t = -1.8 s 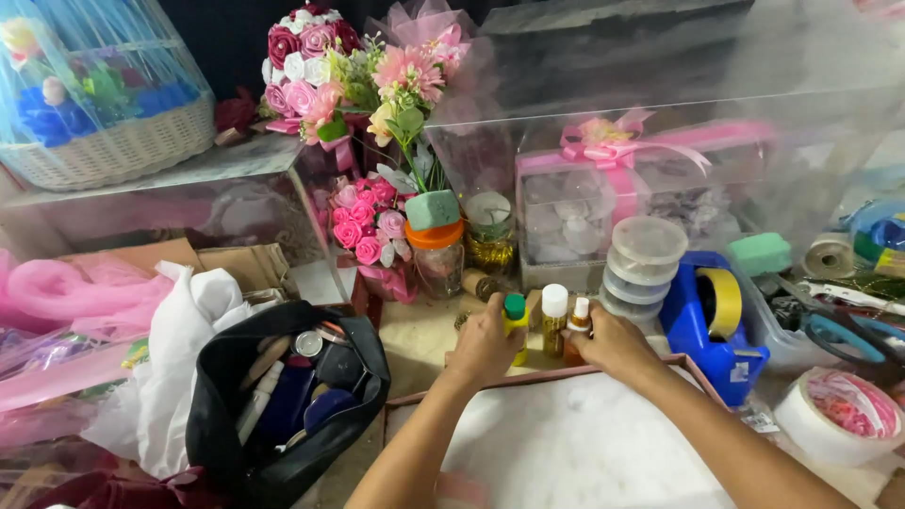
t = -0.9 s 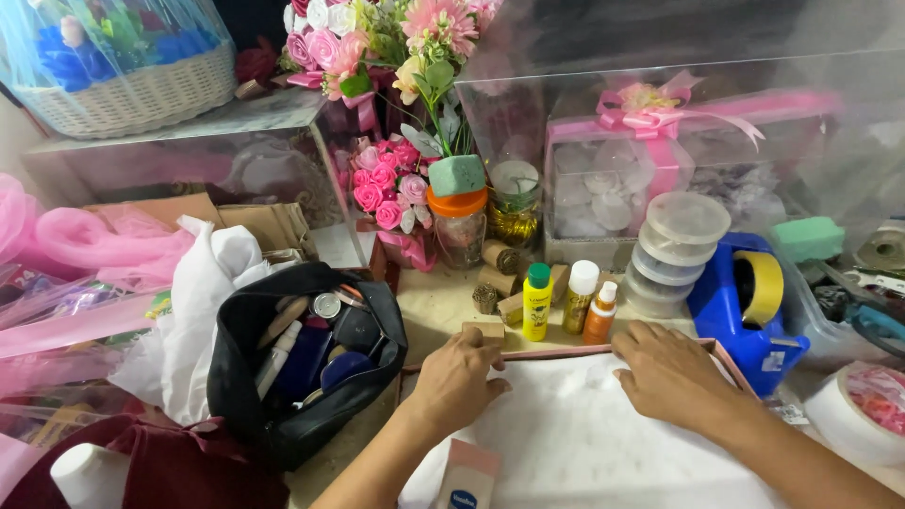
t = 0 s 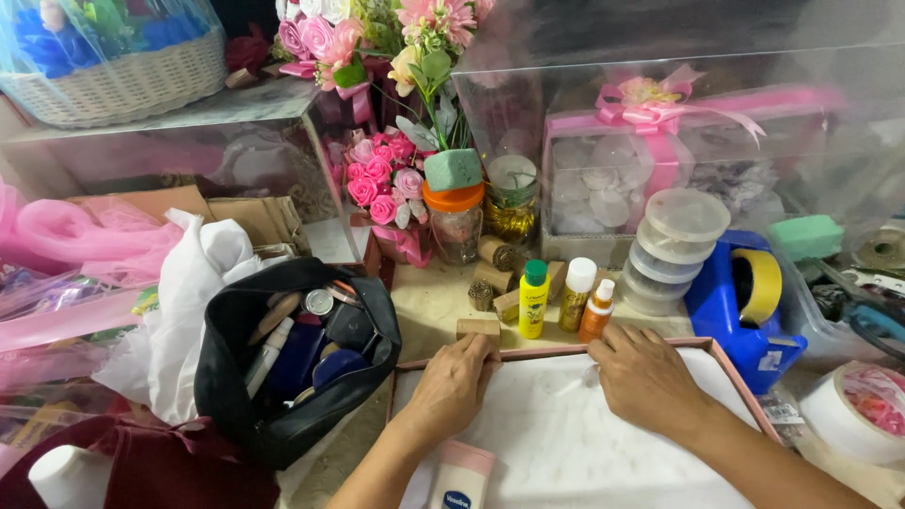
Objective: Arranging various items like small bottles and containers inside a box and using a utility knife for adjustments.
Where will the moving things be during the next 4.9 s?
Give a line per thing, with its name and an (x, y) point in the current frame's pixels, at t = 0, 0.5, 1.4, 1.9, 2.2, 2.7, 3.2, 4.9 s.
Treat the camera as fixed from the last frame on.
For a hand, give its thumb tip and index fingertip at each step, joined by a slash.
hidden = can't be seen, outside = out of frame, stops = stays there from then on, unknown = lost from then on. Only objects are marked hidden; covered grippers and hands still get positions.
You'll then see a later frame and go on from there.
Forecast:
pink Vaseline lotion bottle: (461, 479) (461, 479) (461, 479) (461, 479) (461, 479) (488, 496) (466, 343) (561, 340)
white lining cloth: (580, 436) (580, 438) (572, 455) (569, 472) (568, 477) (562, 468) (585, 455) (585, 455)
left hand: (491, 361)/(491, 366) (501, 379)/(491, 357) (473, 418)/(448, 416) (473, 437)/(448, 435) (458, 451)/(448, 438) outside/(474, 446) (484, 349)/(480, 329) (500, 360)/(494, 309)
right hand: (611, 369)/(604, 365) (609, 362)/(614, 363) (638, 381)/(663, 392) (653, 450)/(689, 463) (661, 472)/(669, 461) (644, 487)/(630, 444) (590, 506)/(558, 488) outside

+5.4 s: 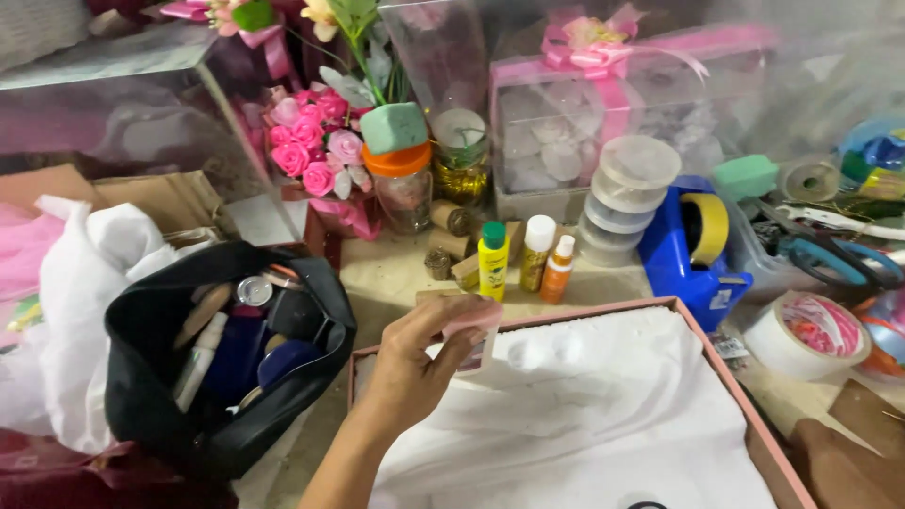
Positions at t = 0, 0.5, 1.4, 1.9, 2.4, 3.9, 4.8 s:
pink Vaseline lotion bottle: (472, 336) (444, 344) (436, 351) (443, 348) (445, 339) (460, 334) (438, 351)
thin dark pen: (758, 405) (758, 390) (461, 390) (489, 381) (517, 360) (520, 336) (450, 389)
left hand: (470, 332)/(488, 304) (465, 328)/(479, 303) (459, 331)/(471, 305) (461, 330)/(474, 306) (460, 329)/(476, 302) (469, 328)/(480, 302) (425, 314)/(477, 297)

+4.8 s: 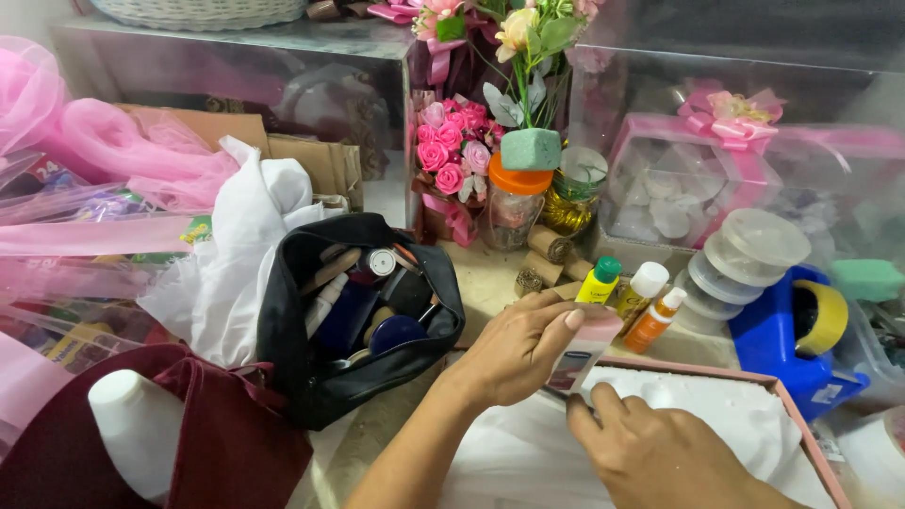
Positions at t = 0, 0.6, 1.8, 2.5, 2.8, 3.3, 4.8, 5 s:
pink Vaseline lotion bottle: (581, 351) (582, 336) (534, 289) (546, 302) stops
thin dark pen: (557, 394) hidden (805, 507) outside outside hidden hidden hidden
left hand: (578, 313)/(614, 313) (527, 299)/(609, 322) (533, 287)/(547, 244) (553, 293)/(568, 270) (556, 302)/(567, 258) (573, 371)/(578, 346) (567, 481)/(552, 442) (576, 485)/(571, 439)
right hand: (615, 435)/(589, 410) (544, 407)/(550, 419) outside/(857, 498) outside outside outside unknown

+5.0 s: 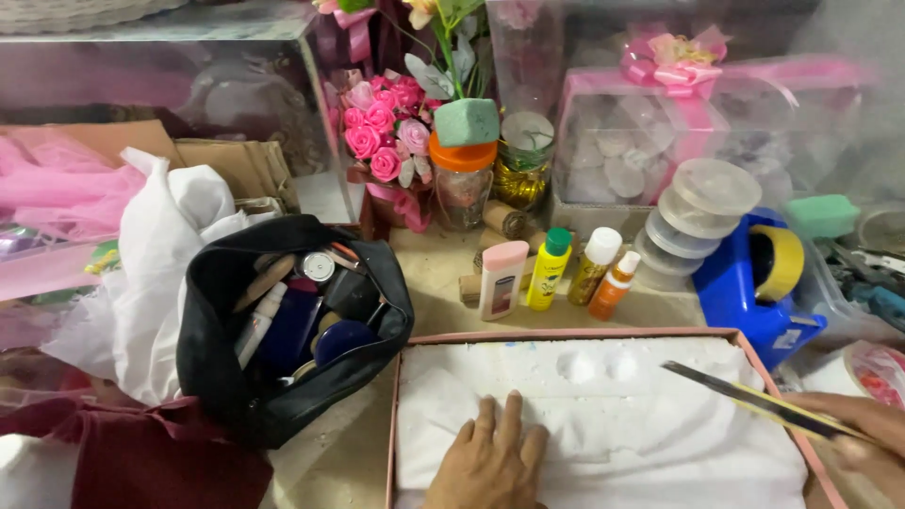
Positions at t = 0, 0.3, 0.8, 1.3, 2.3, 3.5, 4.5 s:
yellow and black utility knife: (756, 402) (566, 355) (525, 353) (513, 354) (532, 352) (551, 360) (562, 376)
left hand: (538, 477)/(530, 431) (525, 447)/(535, 415) stops
right hand: (796, 430)/(743, 389) (616, 367)/(577, 340) (583, 349)/(537, 335) (577, 344)/(528, 339) (594, 342)/(553, 336) (605, 363)/(579, 350) (619, 385)/(608, 382)

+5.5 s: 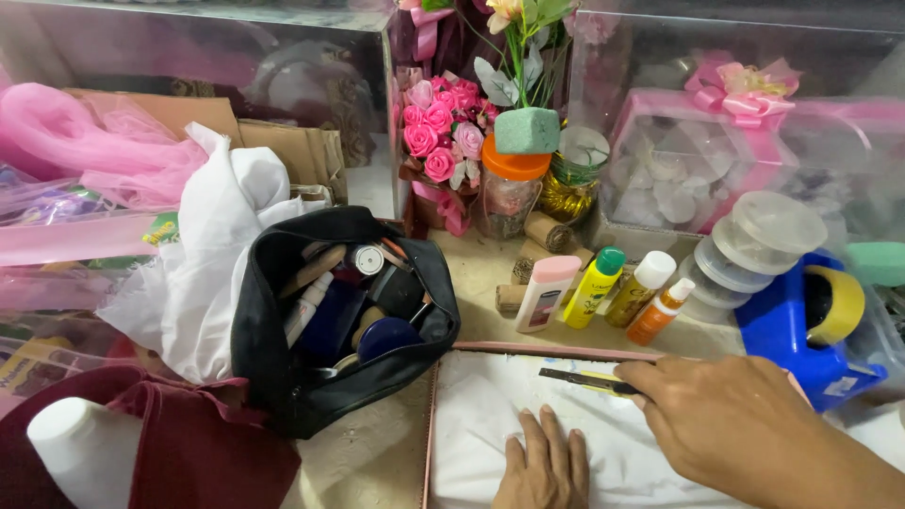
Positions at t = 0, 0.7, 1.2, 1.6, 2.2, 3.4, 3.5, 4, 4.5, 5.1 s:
yellow and black utility knife: (597, 382) (567, 380) (549, 384) (553, 394) (570, 383) (578, 393) (581, 393) (601, 391) (613, 388) (623, 374)
right hand: (643, 403)/(628, 379) (615, 385)/(623, 391) (592, 407)/(603, 409) (603, 416)/(598, 411) (639, 404)/(614, 393) (648, 404)/(605, 388) (649, 405)/(608, 388) (672, 400)/(619, 379) (683, 390)/(627, 374) (691, 360)/(636, 359)

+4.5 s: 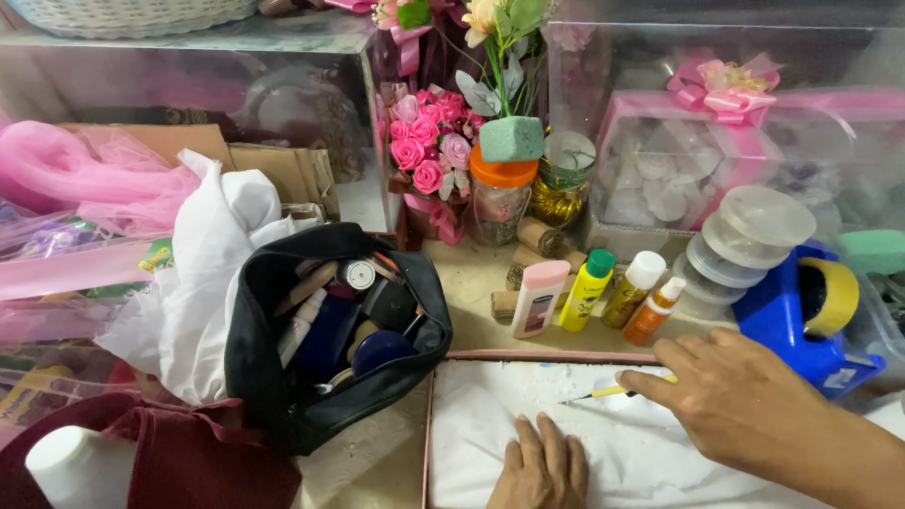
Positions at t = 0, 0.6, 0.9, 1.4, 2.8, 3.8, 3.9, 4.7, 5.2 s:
yellow and black utility knife: (609, 392) (618, 378) (619, 378) (634, 393) (622, 389) (620, 395) (620, 395) (620, 401) (619, 403)
right hand: (680, 391)/(623, 378) (685, 361)/(631, 362) (686, 363)/(636, 358) (695, 401)/(659, 378) (666, 391)/(631, 378) (656, 404)/(623, 383) (653, 403)/(622, 383) (659, 414)/(628, 392) (658, 416)/(632, 394)

